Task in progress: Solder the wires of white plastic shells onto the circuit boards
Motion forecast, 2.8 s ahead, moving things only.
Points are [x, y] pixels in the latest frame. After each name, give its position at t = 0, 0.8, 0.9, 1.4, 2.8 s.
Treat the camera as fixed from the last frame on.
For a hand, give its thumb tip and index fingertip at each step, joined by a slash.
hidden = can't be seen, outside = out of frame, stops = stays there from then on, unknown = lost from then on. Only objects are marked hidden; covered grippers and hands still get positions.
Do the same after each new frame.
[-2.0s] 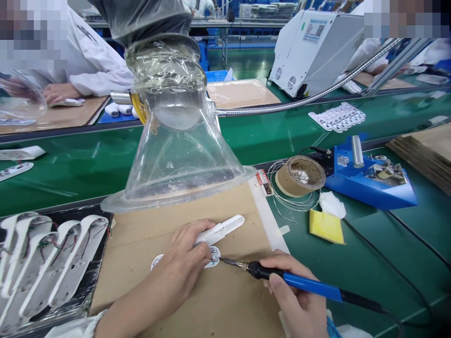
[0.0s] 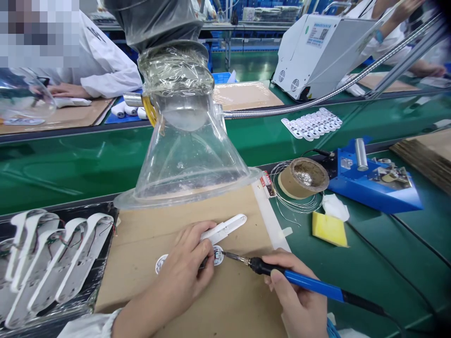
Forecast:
blue and black soldering iron: [299, 280] [298, 278] [298, 278] [308, 278] [294, 279]

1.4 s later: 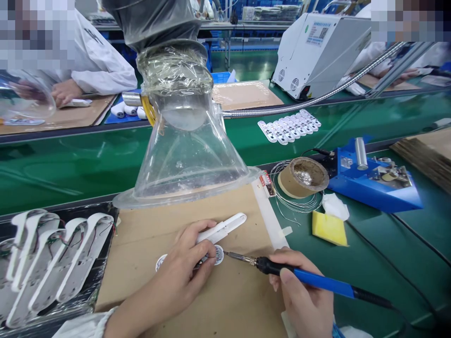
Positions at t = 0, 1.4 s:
blue and black soldering iron: [307, 277] [294, 278]
right hand: [276, 267]/[270, 263] [264, 269]/[259, 265]

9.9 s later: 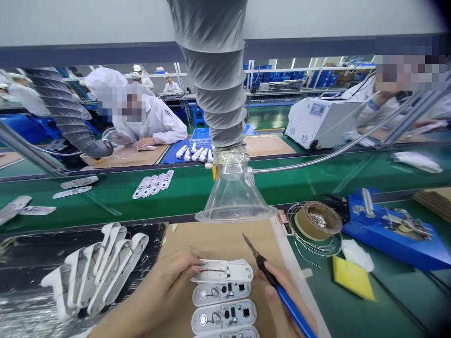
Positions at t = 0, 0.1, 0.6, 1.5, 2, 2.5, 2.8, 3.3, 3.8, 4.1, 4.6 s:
blue and black soldering iron: [282, 293] [280, 291] [282, 297] [284, 300] [288, 296] [290, 293] [294, 290] [329, 283] [319, 286] [315, 286] [313, 285]
white plastic shell with wires: [220, 272] [229, 286] [238, 294] [241, 297] [241, 292] [244, 289] [247, 289] [240, 247] [242, 242] [241, 247] [240, 247]
left hand: [198, 264]/[202, 278] [208, 272]/[214, 281] [232, 286]/[241, 291] [234, 286]/[236, 294] [234, 286]/[237, 278] [236, 279]/[239, 287] [243, 289]/[236, 305] [233, 255]/[238, 267] [235, 261]/[240, 271] [237, 265]/[239, 276] [236, 268]/[241, 276]
right hand: [269, 284]/[263, 266] [265, 275]/[260, 261] [265, 284]/[257, 271] [267, 284]/[259, 271] [267, 281]/[261, 270] [270, 276]/[263, 266] [275, 272]/[267, 265] [302, 267]/[296, 254] [290, 273]/[287, 275] [286, 273]/[284, 275] [285, 272]/[282, 275]

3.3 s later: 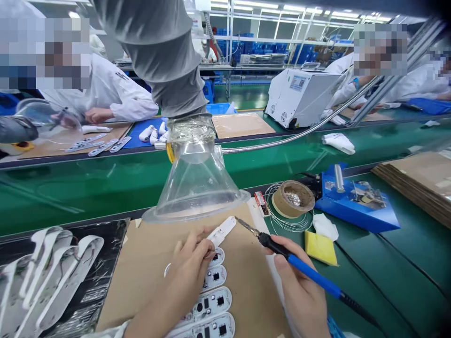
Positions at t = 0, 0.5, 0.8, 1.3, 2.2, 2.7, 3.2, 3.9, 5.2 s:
blue and black soldering iron: [299, 265] [290, 267] [287, 267] [285, 267] [282, 266] [287, 269] [286, 268] [286, 268] [290, 275]
left hand: [205, 249]/[211, 259] [207, 254]/[213, 262] [210, 257]/[214, 267] [210, 260]/[216, 267] [210, 254]/[213, 265] [210, 251]/[212, 264] [211, 251]/[216, 257] [209, 252]/[214, 259] [212, 257]/[214, 263]
right hand: [275, 252]/[269, 239] [263, 258]/[261, 259] [260, 259]/[258, 260] [258, 258]/[256, 260] [258, 257]/[254, 258] [260, 260]/[258, 258] [261, 259]/[257, 259] [260, 257]/[257, 257] [264, 264]/[260, 266]

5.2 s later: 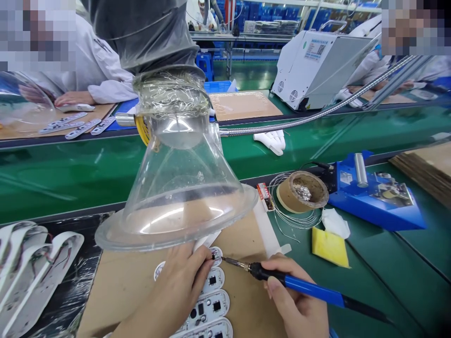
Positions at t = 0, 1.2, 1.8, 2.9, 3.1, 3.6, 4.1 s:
white plastic shell with wires: [205, 240] [206, 240] [206, 239] [207, 238] [208, 237] [212, 234] [214, 234]
left hand: [206, 257]/[209, 264] [210, 257]/[209, 269] [208, 254]/[209, 266] [210, 257]/[213, 256] [211, 255]/[213, 255] [199, 257]/[213, 256] [196, 257]/[214, 256]

